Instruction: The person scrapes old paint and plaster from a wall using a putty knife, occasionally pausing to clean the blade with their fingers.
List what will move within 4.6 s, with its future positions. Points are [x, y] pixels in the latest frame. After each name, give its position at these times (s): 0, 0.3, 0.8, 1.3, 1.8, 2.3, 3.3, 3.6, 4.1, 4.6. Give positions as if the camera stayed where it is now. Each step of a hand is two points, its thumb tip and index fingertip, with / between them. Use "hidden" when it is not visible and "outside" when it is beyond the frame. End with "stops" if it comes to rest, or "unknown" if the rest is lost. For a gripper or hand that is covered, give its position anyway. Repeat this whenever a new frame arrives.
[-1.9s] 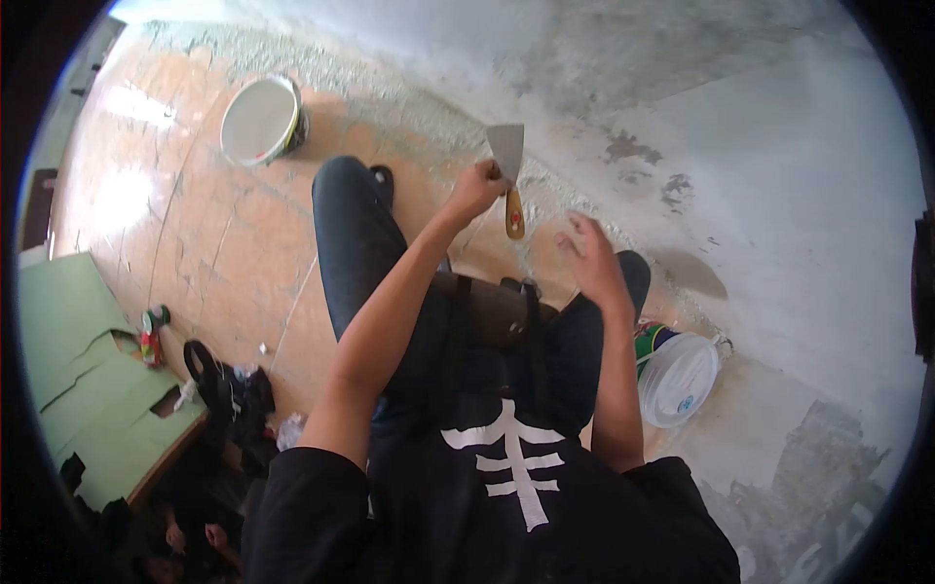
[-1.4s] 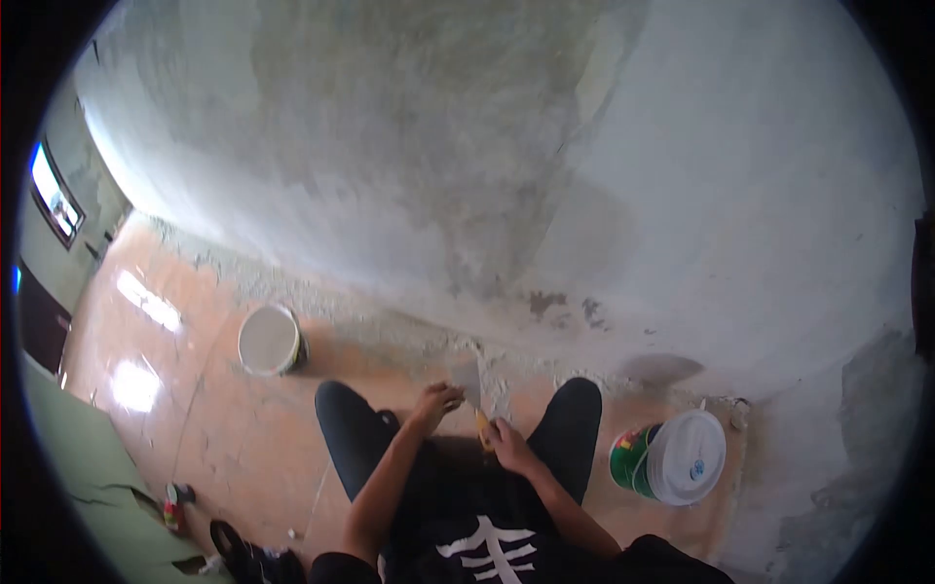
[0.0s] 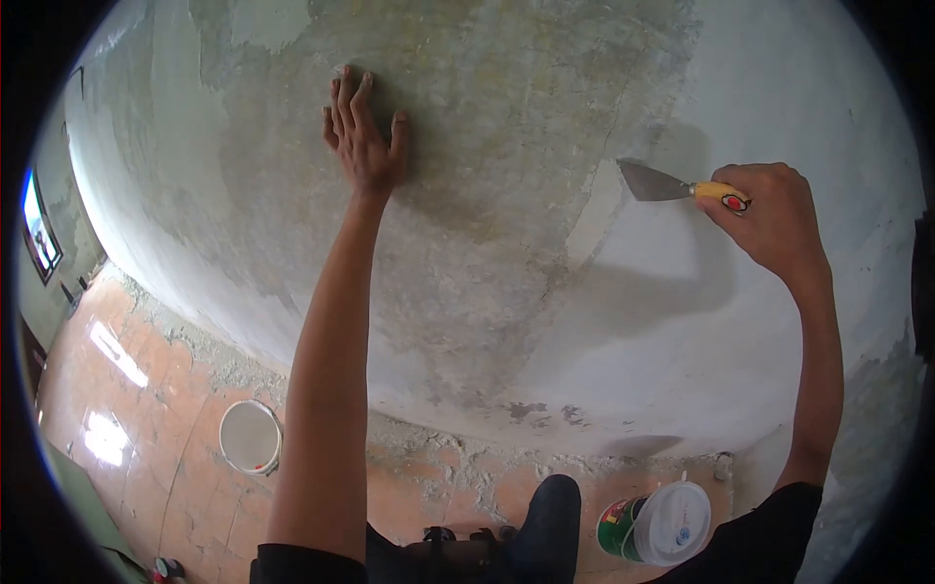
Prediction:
putty knife with yellow handle: [679, 188] [687, 182] [654, 173] [643, 363] [606, 519] [626, 522] [815, 524] [756, 501] [608, 426] [649, 329]
left hand: [401, 109]/[367, 71] [401, 108]/[366, 73] [402, 109]/[366, 75] [390, 111]/[359, 80] [610, 277]/[614, 235] [449, 430]/[448, 415] [448, 411]/[448, 405] [381, 213]/[386, 196] [422, 4]/outside [439, 37]/outside
right hand: [710, 197]/[722, 191] [710, 196]/[726, 193] [683, 183]/[698, 173] [650, 383]/[661, 381] [610, 529]/[598, 534] [626, 531]/[622, 532] [792, 507]/[792, 503] [621, 496]/[622, 501] [604, 447]/[588, 446] [655, 359]/[648, 361]

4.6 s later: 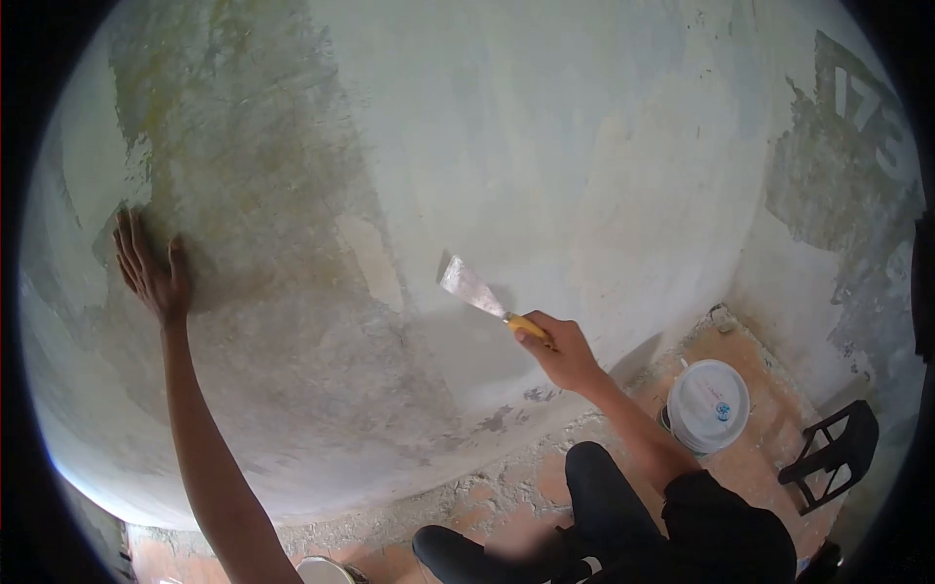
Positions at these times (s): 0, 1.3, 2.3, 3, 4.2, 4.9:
putty knife with yellow handle: [497, 310] [453, 342] [452, 344] [391, 396] [508, 500] [508, 521]
right hand: [518, 332]/[521, 334] [468, 360]/[470, 352] [465, 360]/[466, 354] [415, 407]/[415, 397] [554, 523]/[539, 502] [569, 512]/[538, 495]

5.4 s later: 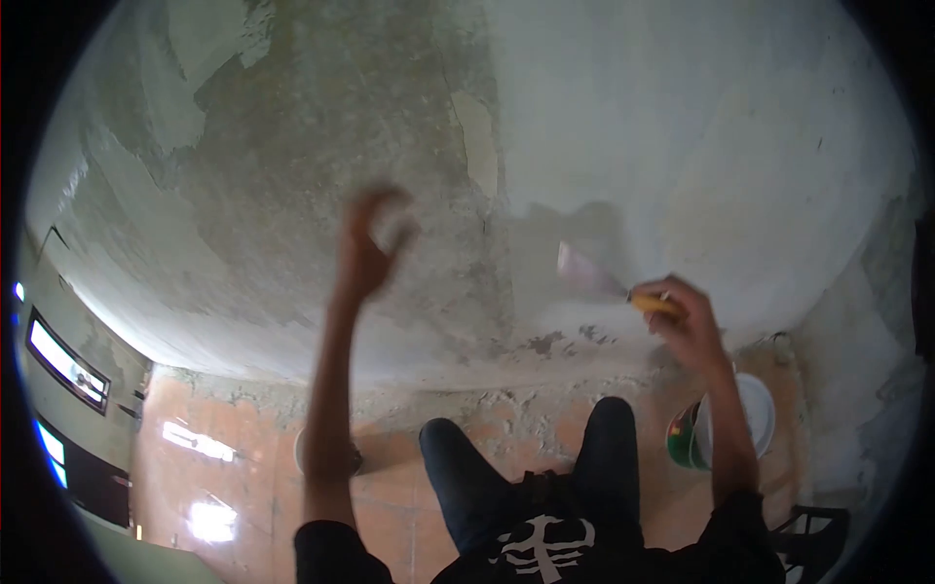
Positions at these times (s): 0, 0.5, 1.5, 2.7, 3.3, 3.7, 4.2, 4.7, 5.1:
putty knife with yellow handle: [619, 292] [530, 129] [552, 107] [519, 114] [527, 108] [519, 96] [526, 80] [535, 73] [492, 106]
left hand: [409, 228]/[399, 198] [304, 115]/[263, 98] [303, 114]/[266, 100] [302, 118]/[267, 105] stops
right hand: [646, 316]/[640, 293] [553, 131]/[568, 126] [565, 108]/[589, 106] [543, 114]/[565, 109] [554, 108]/[572, 102] [541, 89]/[562, 82] [539, 85]/[562, 78] [542, 76]/[564, 69] [511, 101]/[534, 88]

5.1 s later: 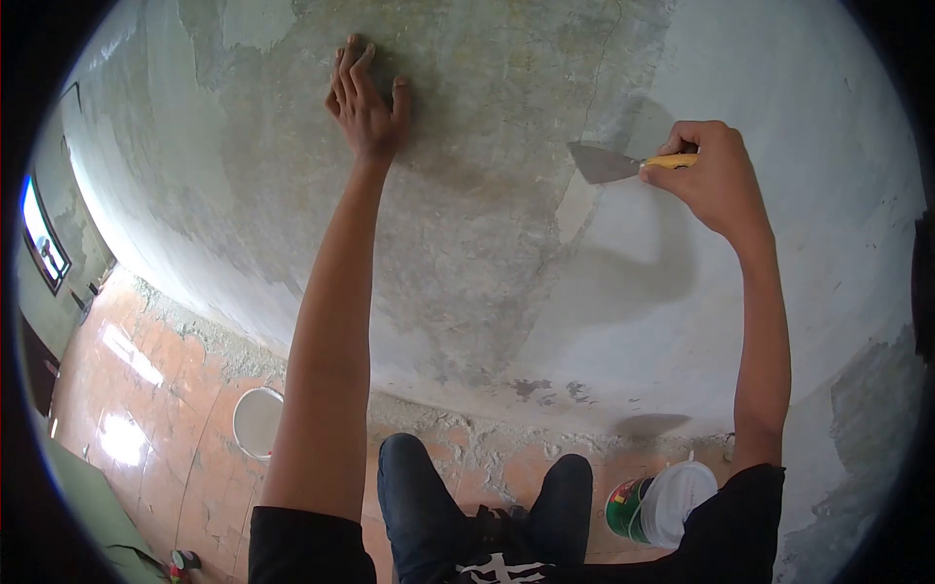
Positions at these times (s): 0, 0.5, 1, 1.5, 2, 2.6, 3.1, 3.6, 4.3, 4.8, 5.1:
putty knife with yellow handle: [631, 166] [657, 151] [657, 152] [658, 151] [653, 161] [651, 166] [670, 159] [673, 155] [655, 163] [654, 162] [662, 165]
right hand: [652, 172]/[678, 171] [681, 156]/[705, 156] [688, 156]/[711, 154] [690, 154]/[713, 152] [674, 176]/[696, 175] [671, 176]/[696, 175] [669, 175]/[696, 177] [692, 168]/[716, 173] [678, 173]/[703, 177] [675, 174]/[701, 175] [682, 172]/[709, 177]

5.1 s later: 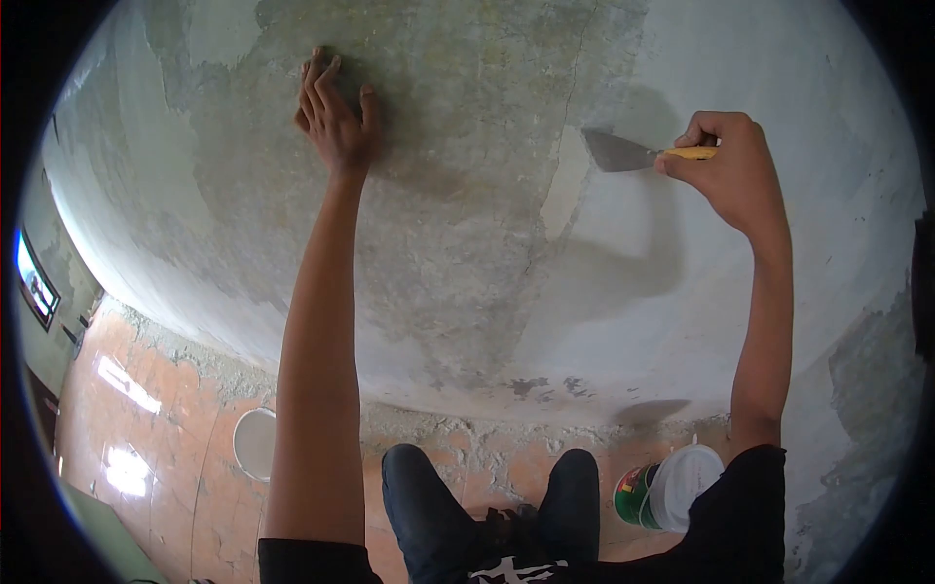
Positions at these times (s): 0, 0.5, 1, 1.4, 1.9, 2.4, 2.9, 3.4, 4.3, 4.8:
putty knife with yellow handle: [649, 156] [649, 162] [649, 194] [657, 204] [637, 239] [576, 289] [590, 294] [593, 292] [597, 287] [595, 285]
right hand: [669, 162]/[698, 165] [668, 169]/[698, 173] [661, 205]/[688, 214] [664, 209]/[686, 221] [644, 258]/[659, 269] [582, 314]/[588, 301] [595, 311]/[598, 301] [596, 310]/[600, 300] [602, 302]/[606, 293] [603, 301]/[606, 296]

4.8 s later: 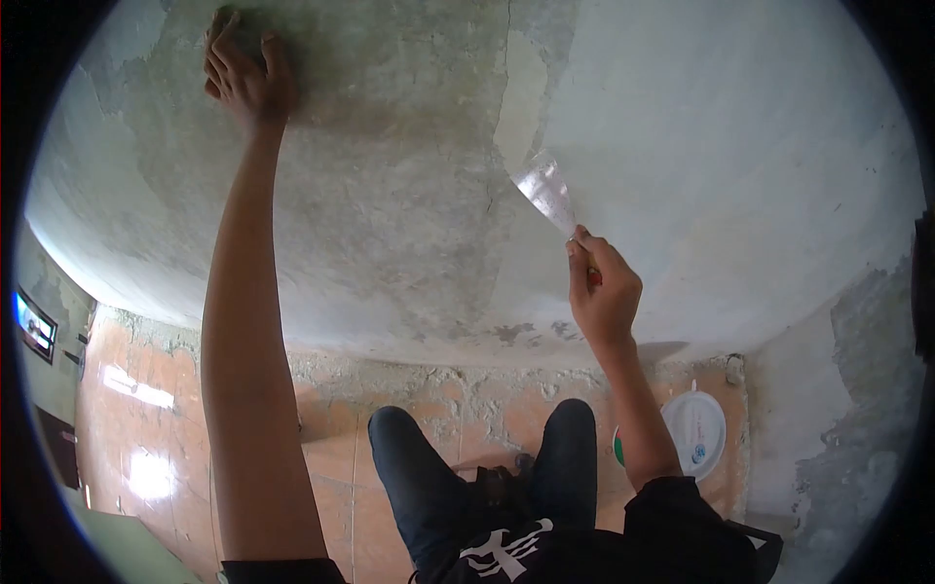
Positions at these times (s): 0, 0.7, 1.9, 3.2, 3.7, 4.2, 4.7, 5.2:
putty knife with yellow handle: [567, 223] [565, 223] [551, 233] [539, 226] [558, 243] [568, 227] [576, 224] [568, 232]
right hand: [578, 243]/[582, 237] [574, 243]/[577, 238] [554, 254]/[559, 245] [545, 253]/[549, 239] [562, 258]/[566, 248] [572, 240]/[577, 235] [581, 235]/[586, 231] [573, 246]/[578, 242]

